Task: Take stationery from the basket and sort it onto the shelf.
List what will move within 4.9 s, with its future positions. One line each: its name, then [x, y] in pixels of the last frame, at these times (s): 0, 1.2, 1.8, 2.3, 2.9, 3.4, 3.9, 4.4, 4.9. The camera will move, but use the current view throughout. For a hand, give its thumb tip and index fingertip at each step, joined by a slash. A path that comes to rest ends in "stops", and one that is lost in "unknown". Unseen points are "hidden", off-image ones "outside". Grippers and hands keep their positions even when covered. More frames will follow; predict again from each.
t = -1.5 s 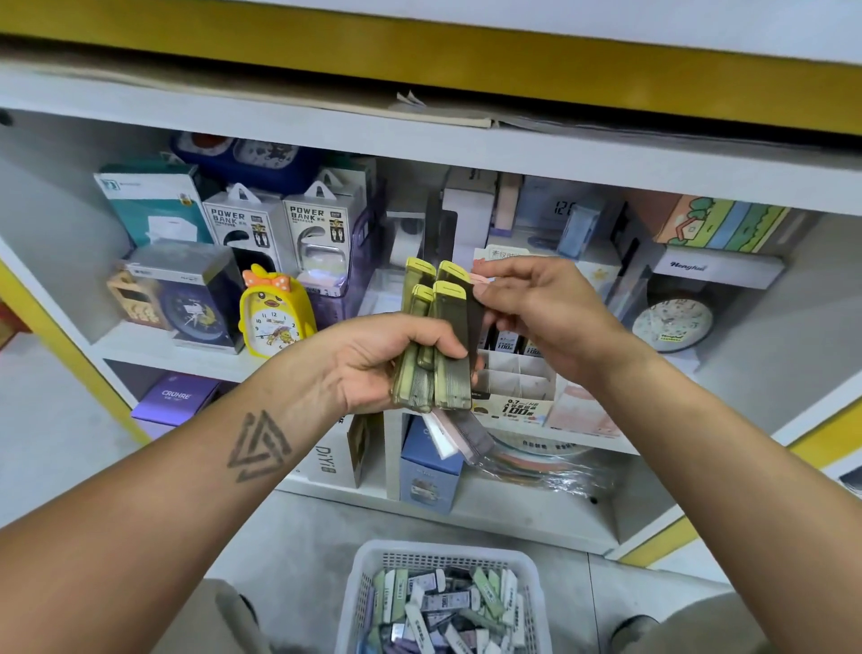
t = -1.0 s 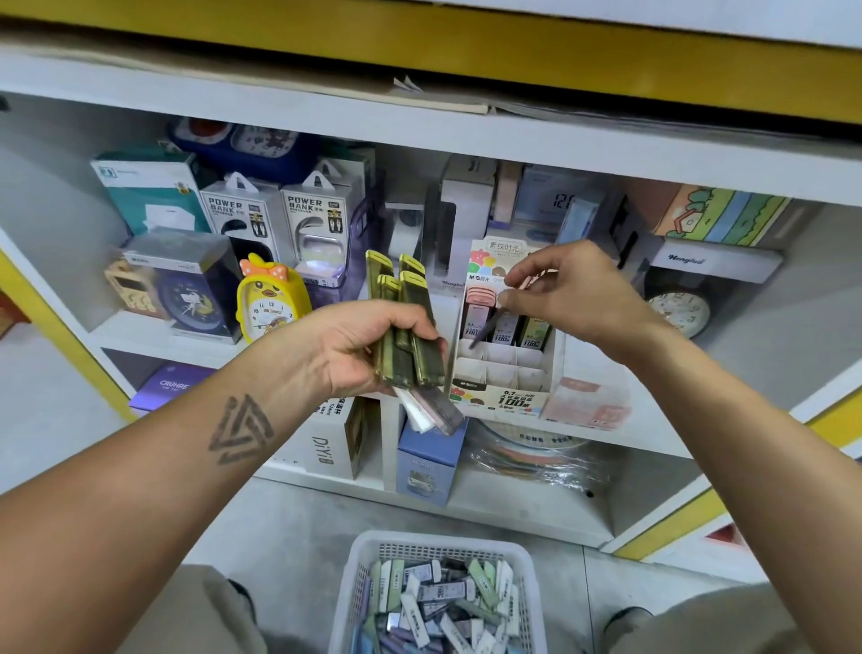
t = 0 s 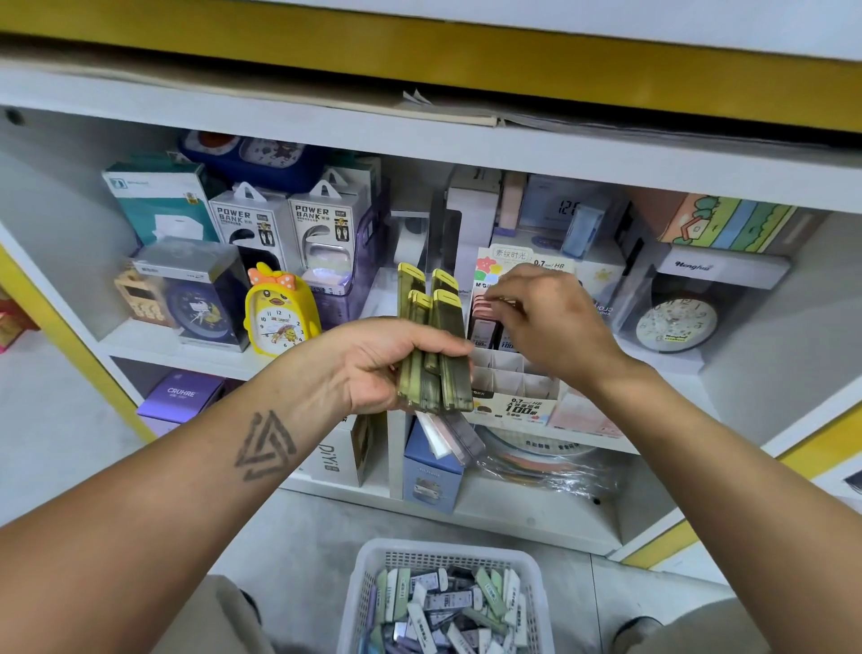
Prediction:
yellow-capped lead case: [453, 351] [564, 325] [556, 348] hidden hidden hidden hidden hidden hidden
yellow-capped lead case: hidden [494, 333] [513, 349] [553, 339] [548, 349] hidden hidden hidden hidden
pink lead case: [462, 434] [476, 442] [483, 467] [468, 449] [489, 416] [460, 378] [490, 359] [522, 304] [489, 334]
small white lead case: [434, 434] hidden hidden hidden hidden hidden [438, 371] [441, 379] [437, 380]
yellow-capped lead case: [409, 307] [444, 308] [464, 318] [440, 312] [424, 300] [373, 291] [341, 289] stops
left hand: [470, 364]/[478, 362] [515, 338]/[502, 358] [528, 350]/[523, 374] [506, 351]/[494, 361] [495, 326]/[490, 337] [449, 298]/[448, 312] [418, 299]/[418, 301] stops
right hand: [494, 298]/[487, 302] [573, 306]/[555, 282] [545, 298]/[540, 298] [567, 295]/[577, 290] [557, 307]/[551, 307] [464, 402]/[464, 360] [505, 371]/[496, 360] [522, 311]/[531, 268] [497, 316]/[492, 305]

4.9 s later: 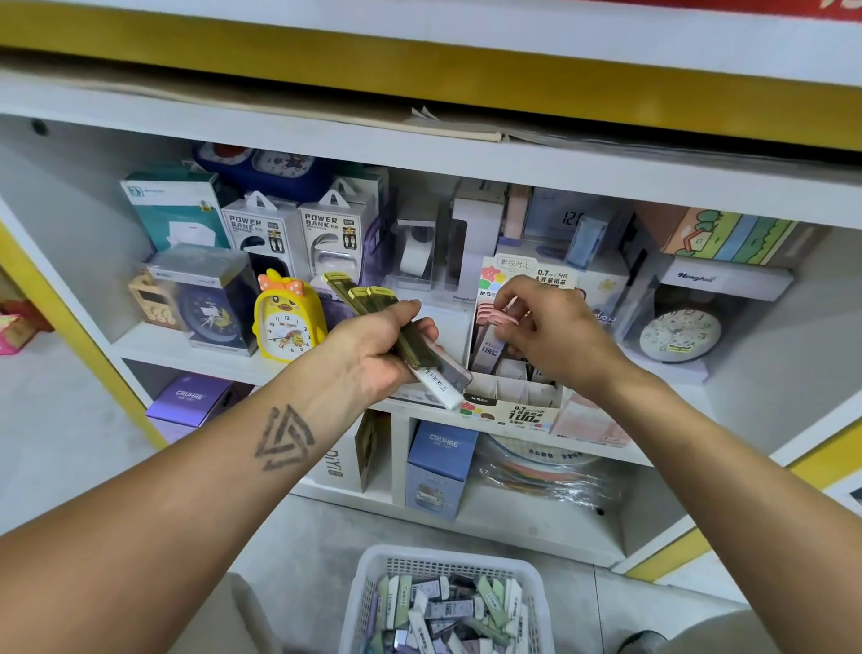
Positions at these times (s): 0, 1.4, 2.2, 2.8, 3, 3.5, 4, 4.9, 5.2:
small white lead case: [439, 387] [438, 343] [394, 356] [386, 364] [393, 367] hidden hidden hidden hidden
pink lead case: [451, 367] [362, 375] [318, 384] [323, 385] [324, 384] [352, 369] [433, 357] [508, 337] [496, 338]
yellow-capped lead case: hidden hidden hidden hidden hidden hidden [394, 321] [423, 341] [426, 348]
yellow-capped lead case: [349, 297] [286, 281] [256, 296] [259, 295] [261, 294] [283, 284] [361, 272] [415, 294] [419, 301]
left hand: [425, 311]/[423, 315] [356, 301]/[354, 306] [309, 326]/[319, 332] [314, 326]/[324, 331] [314, 326]/[324, 332] [341, 315]/[348, 316] [428, 294]/[435, 293] [453, 293]/[459, 322] [451, 310]/[451, 328]
right hand: [499, 325]/[495, 314] [435, 327]/[446, 314] [399, 346]/[394, 337] [382, 339]/[390, 346] [383, 347]/[392, 346] [395, 358]/[372, 357] [416, 350]/[415, 305] [521, 317]/[522, 299] [503, 331]/[506, 308]

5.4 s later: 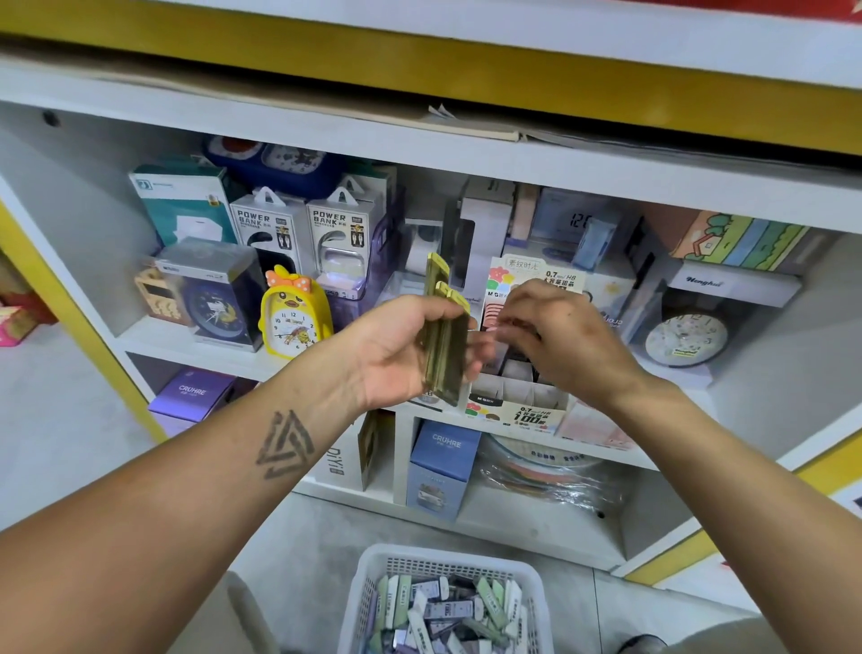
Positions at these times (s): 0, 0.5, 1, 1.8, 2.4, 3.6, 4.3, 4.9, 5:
yellow-capped lead case: [454, 351] [502, 357] [569, 345] [563, 364] [563, 364] hidden hidden hidden hidden
yellow-capped lead case: [438, 344] [474, 348] [471, 339] [512, 342] [551, 338] hidden hidden hidden hidden
yellow-capped lead case: [435, 297] [473, 299] [450, 294] [444, 290] [444, 319] [554, 348] [548, 372] [553, 355] [553, 355]
left hand: [466, 318]/[480, 332] [514, 324]/[523, 340] [486, 307]/[506, 329] [479, 296]/[493, 313] [449, 311]/[458, 313] [440, 356]/[459, 358] [437, 401]/[457, 386] [434, 520]/[448, 509] [431, 579]/[429, 562]
right hand: [501, 330]/[503, 324] [519, 304]/[526, 322] [582, 315]/[574, 300] [547, 317]/[533, 308] [566, 303]/[558, 293] [564, 325]/[570, 328] [562, 346]/[557, 341] [505, 521]/[489, 523] [499, 587]/[485, 581]

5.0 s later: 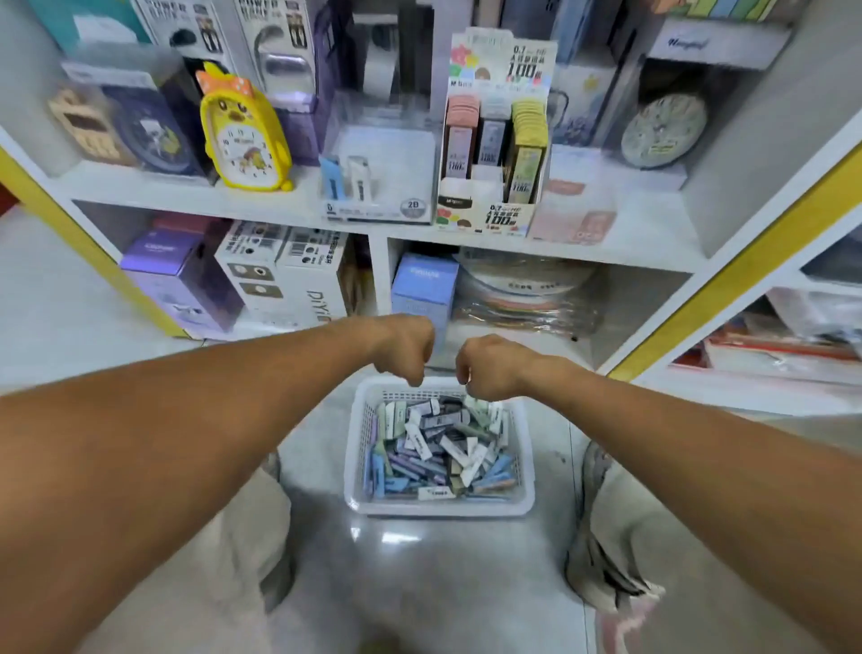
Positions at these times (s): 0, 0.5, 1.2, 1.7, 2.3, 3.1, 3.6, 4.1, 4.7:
grey lead case: hidden hidden hidden hidden hidden [417, 448] [457, 413] [510, 312] [513, 98]
grey lead case: hidden hidden hidden hidden hidden [444, 412] [472, 362] [476, 229] [419, 84]
purple mechanical pencil: hidden hidden hidden hidden hidden hidden [445, 405] [451, 288] [423, 150]
light blue mechanical pencil: hidden hidden hidden hidden hidden hidden hidden [413, 330] [408, 202]
bunch of grey lead cases: hidden hidden hidden hidden hidden [431, 405] [456, 356] [450, 225] [394, 102]
left hand: [415, 377]/[413, 367] [403, 474]/[415, 432] [429, 440]/[425, 404] [443, 463]/[431, 419] [434, 465]/[438, 439] [423, 436]/[435, 409] [460, 401]/[471, 362] [461, 275]/[473, 239] [435, 139]/[432, 113]
right hand: [476, 380]/[465, 381] [493, 442]/[488, 413] [483, 446]/[492, 412] [474, 448]/[479, 416] [468, 448]/[468, 423] [494, 446]/[488, 423] [480, 398]/[477, 393] [543, 283]/[533, 270] [528, 88]/[521, 59]

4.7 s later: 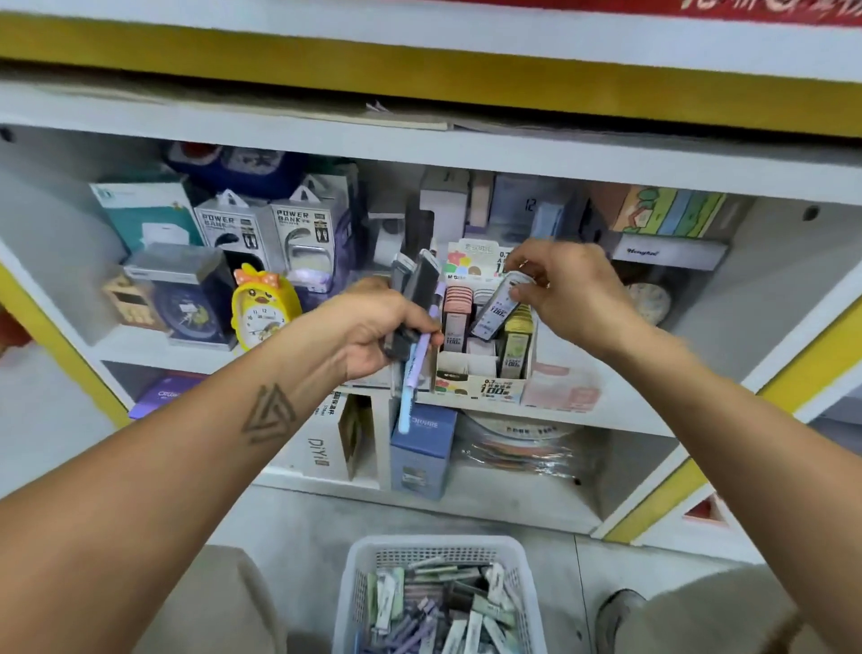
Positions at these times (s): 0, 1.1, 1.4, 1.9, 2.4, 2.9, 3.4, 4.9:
grey lead case: [500, 306] [482, 318] [480, 324] [480, 324] [480, 324] hidden hidden hidden
grey lead case: [420, 290] [430, 288] [436, 291] [457, 302] [483, 280] [490, 314] [486, 320] hidden
purple mechanical pencil: [423, 340] [433, 332] [439, 333] [452, 350] [440, 345] [416, 324] [423, 335] [553, 283]
pale pink mechanical pencil: hidden hidden hidden hidden hidden [420, 265] [430, 270] [513, 274]
light blue mechanical pencil: [408, 384] [419, 382] [421, 385] [427, 403] [421, 394] [406, 364] [411, 368] [479, 367]
grey lead case: hidden [410, 298] [412, 304] [431, 315] [421, 319] [390, 302] [399, 305] [469, 304]
bunch of grey lead cases: [399, 303] [406, 349] [410, 358] [420, 368] [411, 368] [393, 352] [397, 357] [466, 357]
left hand: [433, 333]/[431, 309] [444, 330]/[447, 307] [449, 336]/[456, 311] [468, 349]/[471, 325] [451, 341]/[458, 322] [422, 318]/[425, 301] [432, 326]/[439, 307] [504, 323]/[504, 299]
right hand: [513, 287]/[506, 265] [491, 297]/[484, 282] [492, 279]/[487, 280] [449, 267]/[481, 292] [502, 250]/[513, 248] [489, 296]/[497, 284] [491, 286]/[493, 277] [563, 273]/[563, 275]

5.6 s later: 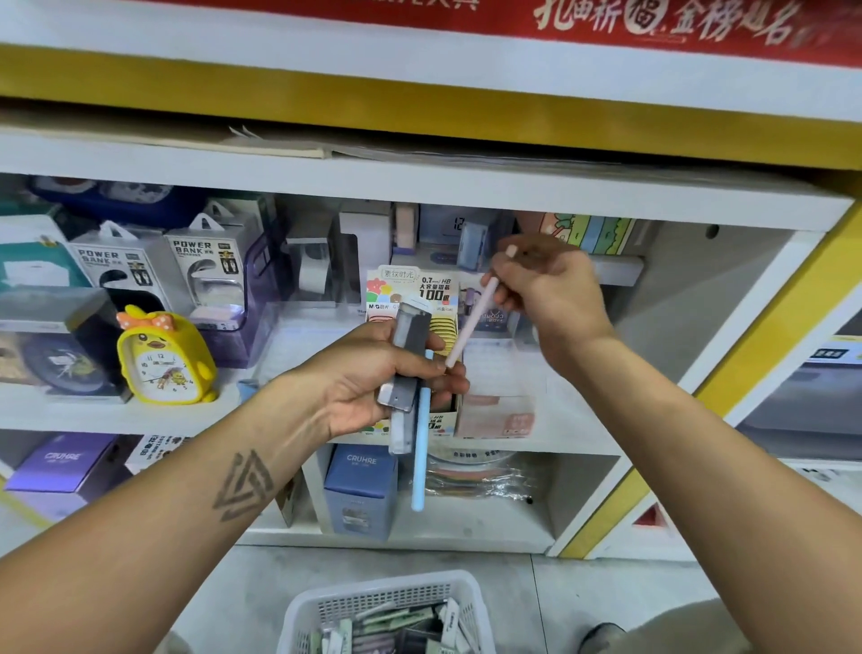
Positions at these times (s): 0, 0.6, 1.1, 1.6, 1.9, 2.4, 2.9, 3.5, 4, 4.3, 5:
pale pink mechanical pencil: [478, 310] [486, 323] [481, 320] [481, 323] [481, 325] [481, 328] [481, 328] hidden hidden hidden hidden
light blue mechanical pencil: [422, 432] [411, 415] [409, 415] [422, 414] [444, 391] [517, 320] [494, 327] hidden hidden hidden hidden
grey lead case: [405, 357] [392, 340] [387, 338] [391, 344] [402, 333] [414, 359] [427, 349] [441, 346] [460, 342] [424, 347] [405, 363]
bunch of grey lead cases: [401, 415] [394, 400] [391, 399] [401, 396] [415, 381] [414, 400] [417, 392] [419, 381] [365, 345] [337, 351] [345, 368]
left hand: [442, 377]/[443, 351] [426, 359]/[425, 332] [422, 354]/[419, 327] [429, 352]/[419, 326] [430, 331]/[418, 305] [436, 333]/[438, 336] [429, 343]/[453, 347] [440, 348]/[464, 340] [374, 314]/[384, 308] [339, 324]/[359, 327] [363, 355]/[382, 344]
right hand: [506, 261]/[508, 259] [502, 301]/[506, 297] [485, 313]/[478, 313] [448, 355]/[464, 359] [429, 386]/[438, 349] [516, 293]/[518, 260] [497, 307]/[497, 291] [464, 294]/[462, 297] [462, 315]/[473, 307] [441, 321]/[437, 314] [408, 318]/[402, 316]

